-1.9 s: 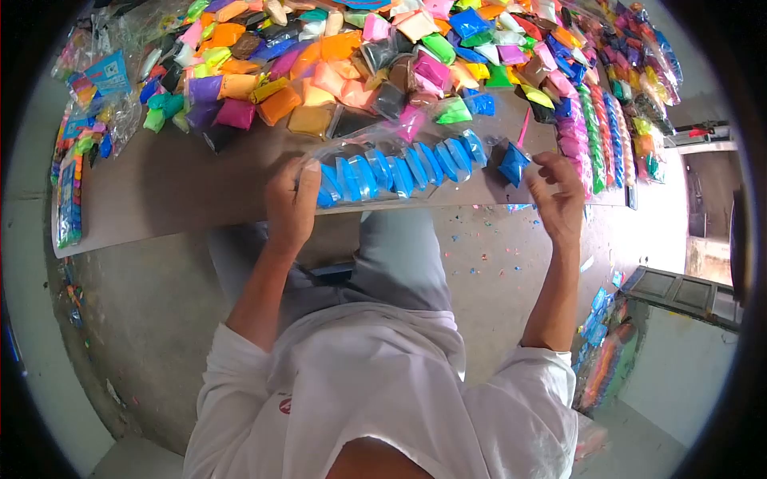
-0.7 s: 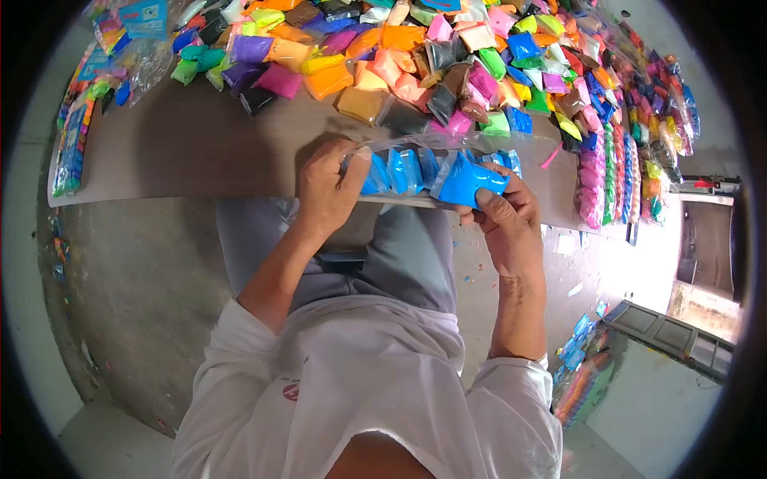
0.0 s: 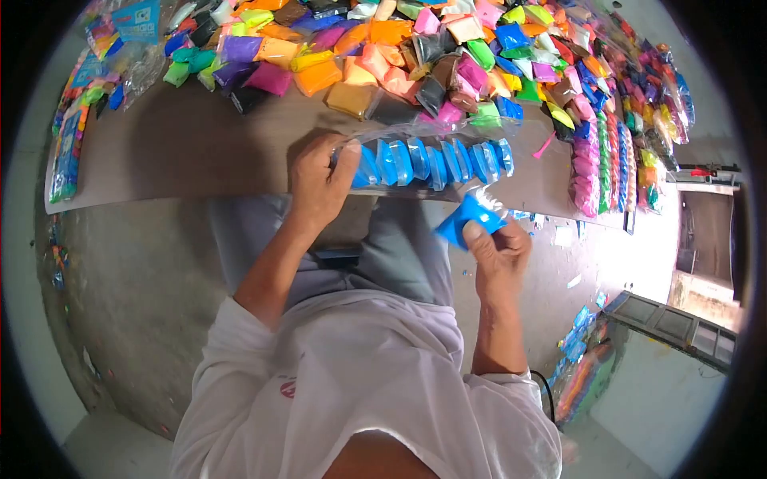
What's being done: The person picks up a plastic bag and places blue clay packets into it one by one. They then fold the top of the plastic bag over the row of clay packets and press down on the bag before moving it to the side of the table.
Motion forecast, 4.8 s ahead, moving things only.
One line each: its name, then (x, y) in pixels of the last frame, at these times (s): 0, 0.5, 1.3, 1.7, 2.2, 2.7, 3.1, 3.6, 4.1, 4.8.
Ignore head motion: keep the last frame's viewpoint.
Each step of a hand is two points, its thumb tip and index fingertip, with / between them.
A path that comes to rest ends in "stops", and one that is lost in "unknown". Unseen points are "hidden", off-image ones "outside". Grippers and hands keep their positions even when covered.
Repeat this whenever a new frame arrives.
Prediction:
clear plastic bag of blue clay packets: (424, 160) (418, 158) (412, 156) (415, 158) (418, 159) (422, 161) (418, 162) (375, 153) (362, 143) (364, 147)
blue clay packet: (470, 222) (436, 171) (434, 159) (425, 157) (419, 162) hidden hidden hidden hidden hidden
left hand: (354, 147)/(352, 141) (356, 146)/(353, 141) (356, 147)/(352, 146) (356, 148)/(351, 145) (352, 146)/(351, 142) (360, 152)/(353, 143) (362, 150)/(355, 142) (311, 119)/(313, 136) (271, 92)/(267, 104) (343, 158)/(334, 125)
right hand: (459, 237)/(462, 213) (428, 184)/(450, 166) (438, 167)/(459, 136) (429, 167)/(434, 136) (419, 182)/(419, 159) (452, 185)/(463, 148) (454, 199)/(477, 129) (407, 173)/(428, 132) (413, 206)/(410, 112) (406, 175)/(391, 120)

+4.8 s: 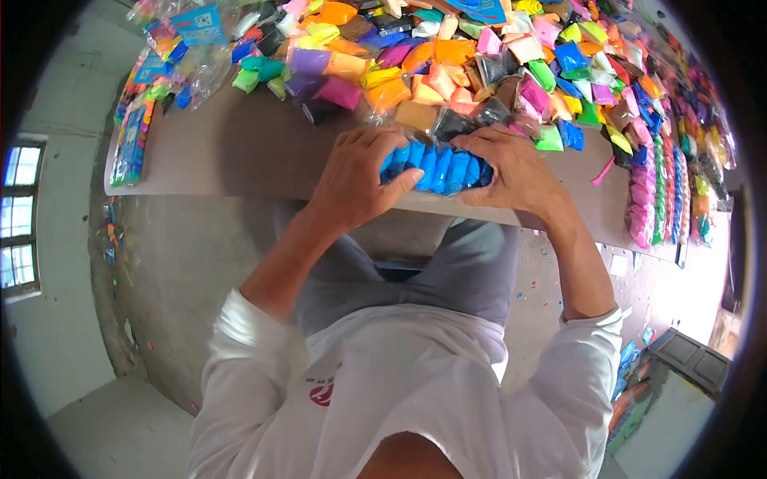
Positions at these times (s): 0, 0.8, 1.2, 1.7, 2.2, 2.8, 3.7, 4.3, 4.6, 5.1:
clear plastic bag of blue clay packets: (431, 166) (448, 168) (455, 166) (453, 168) (459, 170) (458, 169) (456, 173) (459, 174) (456, 175) (438, 176)
left hand: (411, 176)/(403, 143) (432, 194)/(432, 144) (453, 190)/(456, 141) (451, 194)/(457, 144) (456, 196)/(463, 149) (463, 197)/(461, 152) (464, 203)/(463, 153) (460, 202)/(464, 155) (453, 202)/(461, 154) (419, 206)/(421, 148)
right hand: (470, 197)/(457, 141) (485, 199)/(499, 125) (472, 202)/(486, 141) (475, 204)/(486, 137) (521, 197)/(539, 132) (501, 209)/(511, 148) (486, 218)/(490, 148) (557, 205)/(574, 152) (485, 207)/(485, 145) (467, 210)/(461, 148)

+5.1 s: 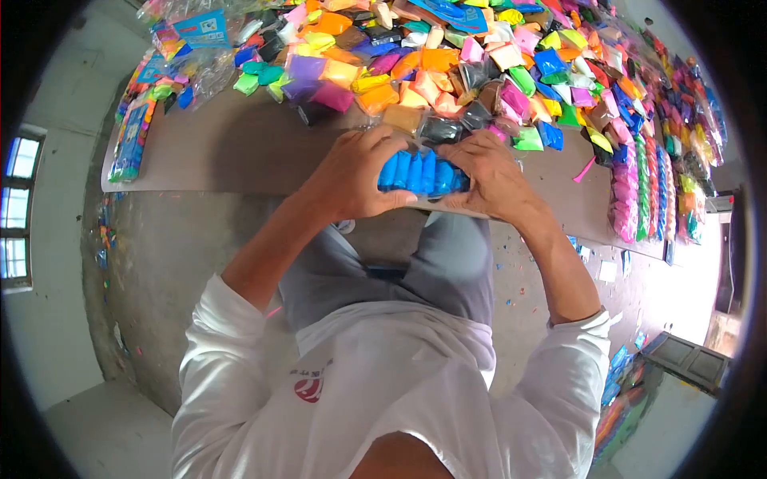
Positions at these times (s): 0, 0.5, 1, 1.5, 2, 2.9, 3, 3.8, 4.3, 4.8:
left hand: (404, 198)/(406, 144) (404, 200)/(409, 148) (409, 192)/(408, 143) (433, 196)/(436, 153) (436, 186)/(435, 158) (436, 162)/(425, 157) (437, 162)/(424, 159) (433, 179)/(432, 167) (433, 177)/(432, 165) (428, 171)/(429, 162)
right hand: (450, 203)/(443, 145) (426, 198)/(417, 148) (485, 138)/(497, 99) (456, 123)/(459, 115) (453, 127)/(458, 125) (454, 135)/(460, 129) (453, 136)/(461, 131) (450, 128)/(463, 127) (453, 131)/(462, 128) (459, 171)/(453, 168)

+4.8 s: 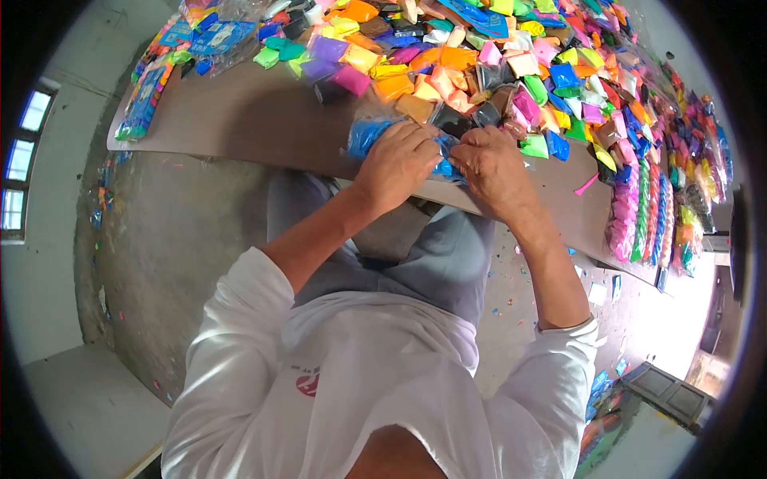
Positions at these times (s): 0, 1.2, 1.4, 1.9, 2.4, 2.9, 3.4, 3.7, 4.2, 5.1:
clear plastic bag of blue clay packets: (436, 153) (442, 155) (442, 154) (440, 156) (436, 155) (435, 152) (417, 150) (426, 149) (419, 151) (409, 147)
left hand: (433, 160)/(436, 151) (436, 158)/(439, 135) (434, 163)/(436, 146) (433, 161)/(436, 146) (433, 162)/(436, 145) (434, 161)/(434, 146) (385, 116)/(382, 106) (329, 100)/(323, 112) (355, 139)/(354, 150) (363, 156)/(358, 153)
right hand: (464, 164)/(458, 160) (465, 167)/(461, 165) (466, 168)/(464, 165) (541, 148)/(536, 168) (513, 160)/(518, 175) (497, 142)/(503, 135) (467, 151)/(475, 140) (410, 158)/(416, 132) (397, 133)/(395, 115) (381, 103)/(390, 113)

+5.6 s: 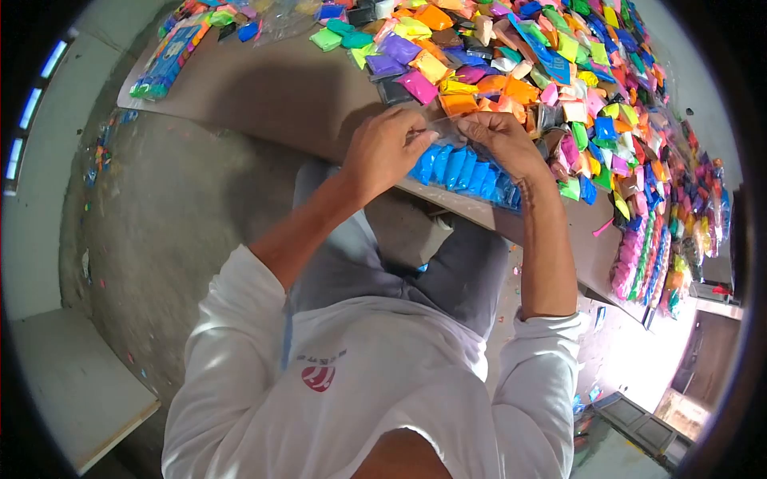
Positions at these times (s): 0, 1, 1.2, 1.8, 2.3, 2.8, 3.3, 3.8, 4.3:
left hand: (432, 136)/(421, 129) (449, 127)/(441, 128) (434, 110)/(425, 112) (438, 135)/(427, 122) (426, 119)/(420, 114) (409, 105)/(396, 111) (421, 108)/(417, 133) (411, 109)/(415, 131) (413, 113)/(416, 138)
right hand: (461, 125)/(454, 128) (459, 130)/(451, 134) (462, 126)/(462, 143) (457, 122)/(462, 141) (458, 124)/(455, 131) (422, 114)/(431, 109) (423, 112)/(429, 116) (434, 139)/(423, 124) (435, 125)/(428, 124)

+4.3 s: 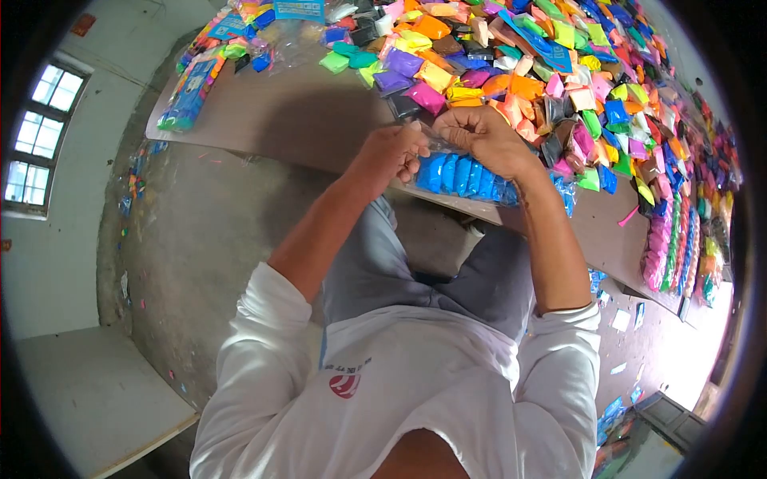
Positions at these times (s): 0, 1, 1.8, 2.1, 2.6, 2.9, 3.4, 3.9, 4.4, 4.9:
clear plastic bag of blue clay packets: (495, 180) (490, 182) (486, 186) (485, 181) (483, 179) (482, 178) (478, 175) (475, 176) (470, 175) (468, 176)
left hand: (419, 123)/(426, 148) (405, 145)/(404, 165) (397, 172)/(395, 193) (395, 171)/(392, 195) (396, 171)/(394, 195) (396, 180)/(391, 201) (397, 182)/(388, 193) (396, 182)/(389, 192) (394, 179)/(390, 193) (365, 181)/(379, 202)
right hand: (440, 132)/(435, 133) (513, 142)/(506, 143) (436, 233)/(443, 210) (432, 213)/(437, 191) (437, 207)/(439, 184) (437, 207)/(438, 180) (443, 207)/(448, 190) (460, 196)/(449, 169) (429, 201)/(410, 169) (429, 195)/(406, 171)

